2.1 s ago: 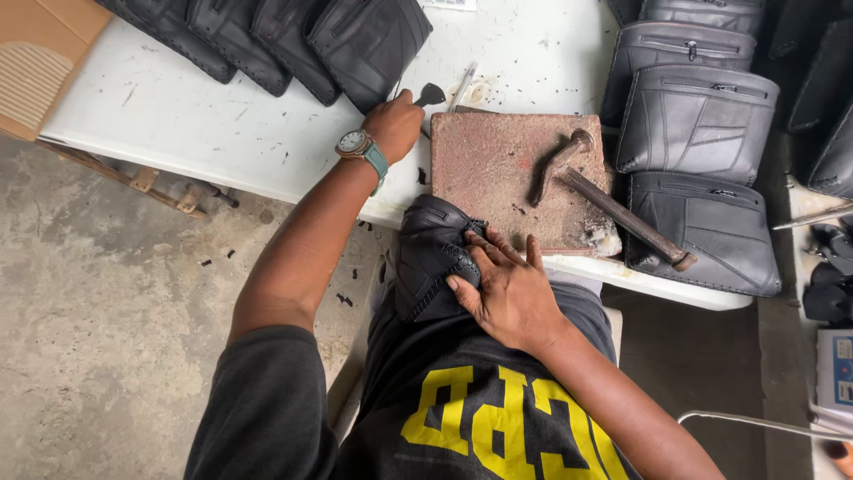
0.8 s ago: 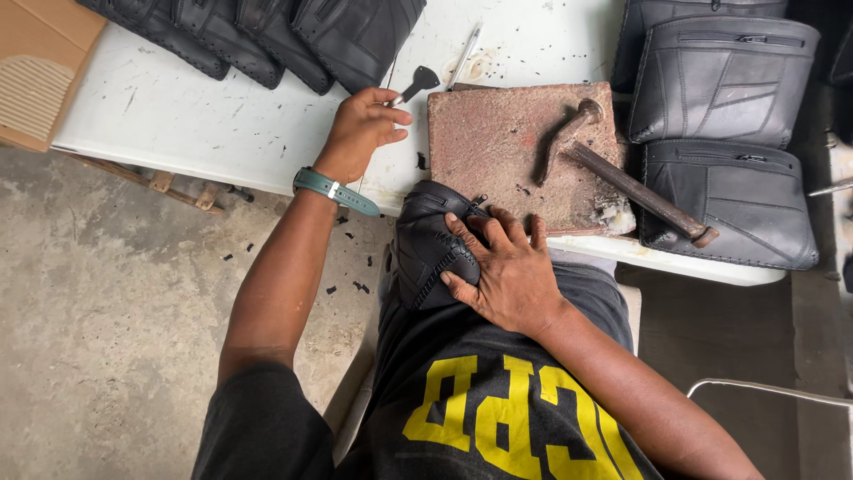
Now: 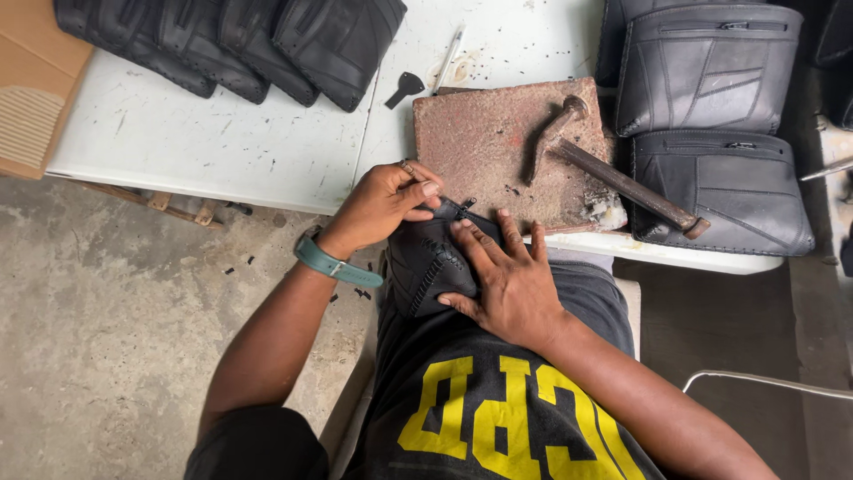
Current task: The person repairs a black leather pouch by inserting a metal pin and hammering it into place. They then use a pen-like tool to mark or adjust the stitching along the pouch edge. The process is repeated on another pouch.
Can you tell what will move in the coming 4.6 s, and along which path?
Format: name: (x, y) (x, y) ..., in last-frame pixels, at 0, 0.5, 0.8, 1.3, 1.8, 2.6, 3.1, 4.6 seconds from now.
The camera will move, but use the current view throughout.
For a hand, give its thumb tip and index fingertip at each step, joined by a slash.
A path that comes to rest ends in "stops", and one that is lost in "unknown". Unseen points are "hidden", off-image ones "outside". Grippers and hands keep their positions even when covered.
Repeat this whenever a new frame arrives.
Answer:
black leather zip pouch: (433, 260) (434, 259) (417, 266) (408, 267) (411, 272) (433, 280) (433, 278) (445, 283)
rusty metal hammer: (600, 169) (600, 169) (600, 169) (600, 169) (600, 169) (589, 170) (556, 134) (545, 151)
thin metal punch pin: (421, 180) (418, 179) (402, 193) (400, 192) (403, 196) (430, 204) (437, 206) (417, 240)
left hand: (436, 185)/(442, 189) (428, 179)/(431, 187) (407, 189)/(412, 197) (412, 196)/(408, 200) (418, 210)/(413, 210) (439, 223)/(430, 216) (441, 228)/(436, 219) (438, 253)/(428, 240)
right hand: (440, 299)/(458, 223) (432, 298)/(427, 262) (425, 320)/(417, 283) (425, 303)/(420, 254) (421, 307)/(427, 267) (584, 192)/(607, 158) (523, 170)/(536, 137) (538, 162)/(544, 131)

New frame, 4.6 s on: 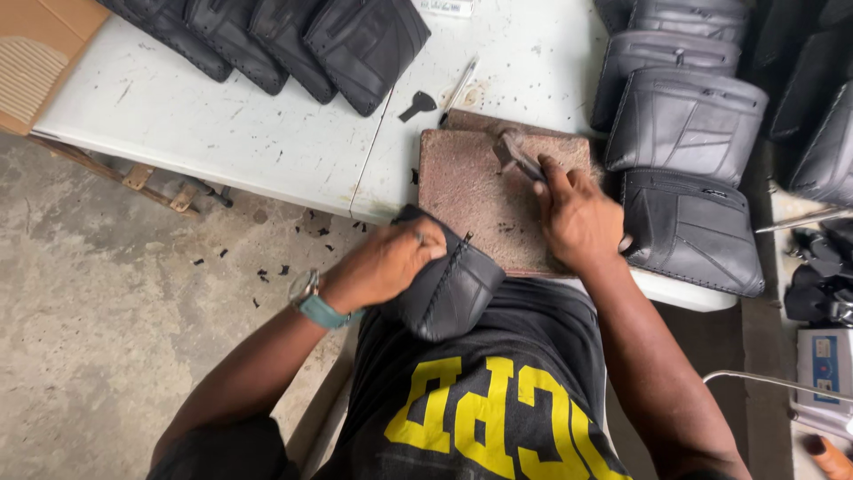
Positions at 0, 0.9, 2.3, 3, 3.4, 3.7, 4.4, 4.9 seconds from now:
black leather zip pouch: (446, 283) (421, 280) (432, 281) (431, 281) (437, 280) stops
rusty metal hammer: (544, 177) (563, 177) (563, 177) (563, 177) (563, 177) (563, 177) (722, 76) (589, 189)
thin metal punch pin: (424, 241) (425, 206) (443, 217) (447, 221) (445, 217) (447, 219) (458, 236) (456, 238)
left hand: (443, 255)/(435, 242) (440, 217)/(429, 213) (453, 235)/(449, 233) (455, 240)/(450, 238) (453, 231)/(449, 231) (455, 234)/(450, 234) (462, 253)/(460, 250) (462, 257)/(461, 251)
right hand: (536, 186)/(544, 160) (462, 283)/(441, 244) (472, 290)/(462, 264) (476, 285)/(469, 257) (492, 289)/(484, 250) (493, 284)/(485, 243) (665, 125)/(703, 116) (584, 216)/(601, 187)

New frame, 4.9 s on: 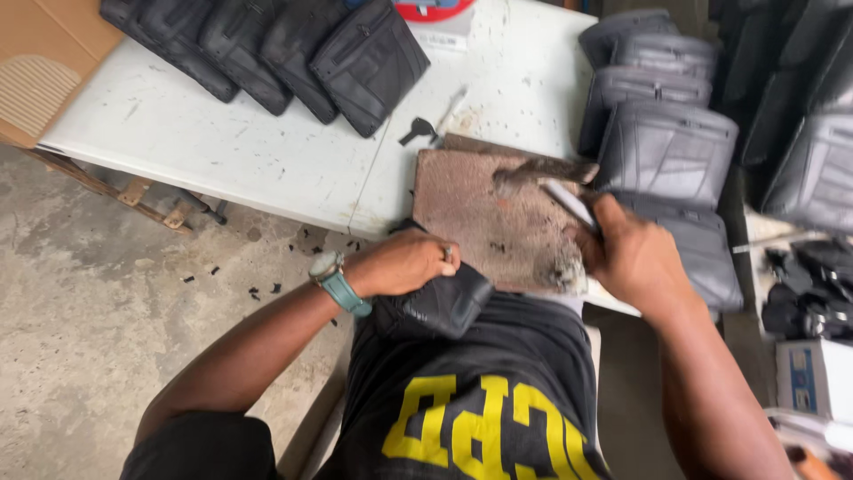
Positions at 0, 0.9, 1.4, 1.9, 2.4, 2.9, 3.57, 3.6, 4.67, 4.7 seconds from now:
black leather zip pouch: (433, 296) (396, 311) (373, 332) (351, 333) (428, 293) (433, 296) (436, 291) (433, 290) (422, 273) (422, 271)
thin metal punch pin: (448, 255) (385, 182) (399, 160) (399, 160) (399, 160) (399, 160) (399, 160) (399, 160) (402, 152) (401, 150)
left hand: (453, 273)/(453, 268) (393, 181)/(388, 197) (382, 193)/(392, 196) (325, 269)/(347, 247) (452, 282)/(451, 247) (441, 267)/(419, 239) (448, 242)/(440, 224) (446, 244)/(439, 226) (395, 157)/(388, 151) (393, 155)/(387, 151)
right hand: (572, 234)/(587, 207) (428, 343)/(446, 321) (411, 348)/(429, 328) (400, 357)/(395, 336) (451, 275)/(464, 260) (449, 277)/(471, 263) (455, 263)/(476, 246) (455, 268)/(474, 251) (419, 301)/(432, 264) (418, 301)/(432, 264)

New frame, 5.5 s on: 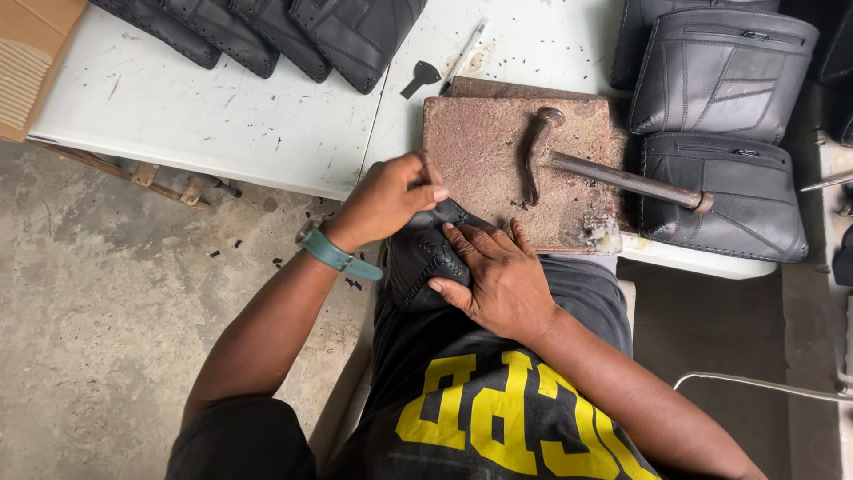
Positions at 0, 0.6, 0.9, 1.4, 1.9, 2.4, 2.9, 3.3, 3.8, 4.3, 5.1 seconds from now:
black leather zip pouch: (429, 256) (431, 254) (432, 256) (453, 259) (452, 258) (451, 260) (445, 265) (446, 266) (448, 265) (451, 265) (445, 248)
rusty metal hammer: (600, 173) (600, 173) (600, 173) (610, 142) (553, 172) (600, 184) (595, 182) (595, 182) (591, 178) (697, 119) (588, 181)
thin metal punch pin: (431, 173) (430, 178) (433, 181) (452, 200) (461, 204) (448, 194) (462, 188) (464, 193) (474, 208) (477, 209) (419, 119)
left hand: (441, 187)/(435, 184) (445, 197)/(437, 191) (448, 201)/(437, 197) (463, 212)/(458, 212) (460, 218)/(455, 213) (455, 209)/(457, 204) (473, 209)/(466, 201) (470, 217)/(464, 211) (473, 231)/(471, 223) (475, 234)/(469, 230) (429, 130)/(429, 136)
right hand: (433, 286)/(452, 225) (431, 283)/(451, 225) (431, 287)/(454, 224) (599, 142)/(614, 129) (553, 190)/(560, 157) (576, 224)/(547, 182) (516, 275)/(480, 237) (513, 276)/(480, 237) (580, 189)/(590, 165) (617, 181)/(621, 155) (586, 203)/(585, 163)

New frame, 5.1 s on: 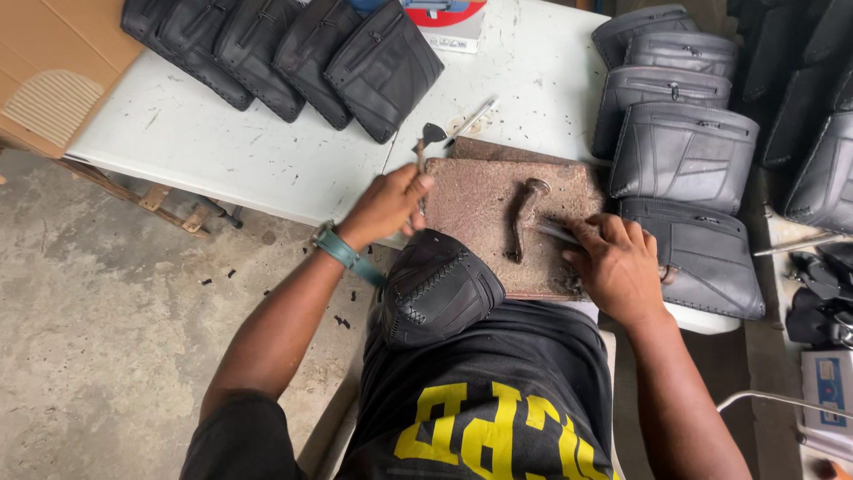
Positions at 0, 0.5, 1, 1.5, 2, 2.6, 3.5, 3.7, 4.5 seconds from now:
black leather zip pouch: (437, 287) (437, 287) (429, 293) (415, 257) (472, 185) (566, 278) (153, 120) (124, 121) (135, 109)
rusty metal hammer: (570, 236) (575, 212) stops
thin metal punch pin: (421, 171) (393, 153) (387, 159) stops
left hand: (429, 181)/(429, 186) (395, 169)/(374, 167) (390, 183)/(361, 154) (263, 215)/(344, 164) (404, 190)/(428, 153) (519, 292)/(492, 179) (153, 154)/(132, 157) (111, 131)/(87, 147) (209, 179)/(200, 175)
right hand: (569, 256)/(568, 221) (494, 318)/(514, 254) (469, 303)/(476, 251) (504, 238)/(479, 198) (589, 194)/(530, 152) (615, 268)/(606, 239) (568, 222)/(598, 174) (477, 233)/(491, 181) (691, 249)/(727, 209)

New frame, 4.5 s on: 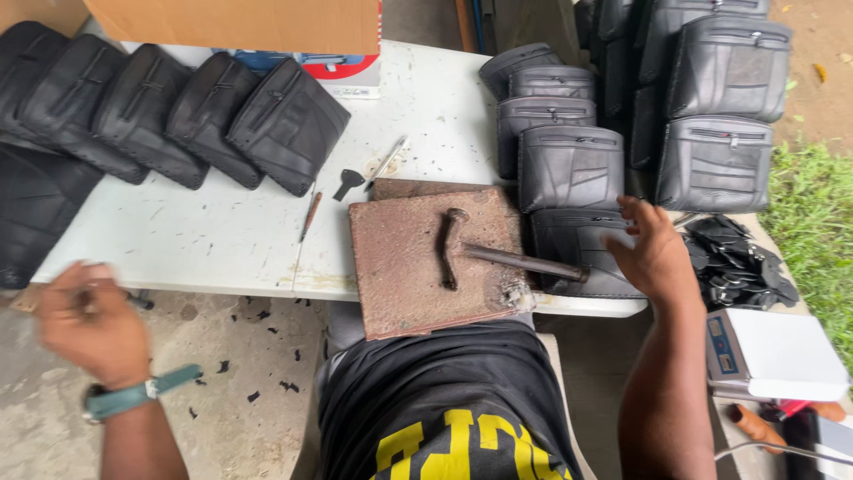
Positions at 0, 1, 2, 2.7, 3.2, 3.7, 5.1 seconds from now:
black leather zip pouch: (586, 251) (640, 244) (385, 287) (384, 284) (420, 202) (434, 194) (452, 244)
clear white pen: (386, 160) (386, 160) (386, 160) (345, 156) (487, 65) (491, 203) (527, 223)
small black key-shaped template: (349, 183) (349, 183) (349, 183) (343, 173) (435, 76) (425, 223) (431, 239)
left hand: (110, 266)/(98, 263) (423, 333)/(455, 310) (338, 312)/(352, 299) (341, 324)/(353, 319) (393, 246)/(393, 245) (388, 201)/(414, 196) (413, 244)/(416, 230)
right hand: (600, 246)/(618, 208) (690, 270)/(690, 244) (410, 168)/(400, 153) (343, 182)/(350, 152) (457, 73)/(459, 69) (443, 216)/(455, 205) (479, 223)/(501, 201)

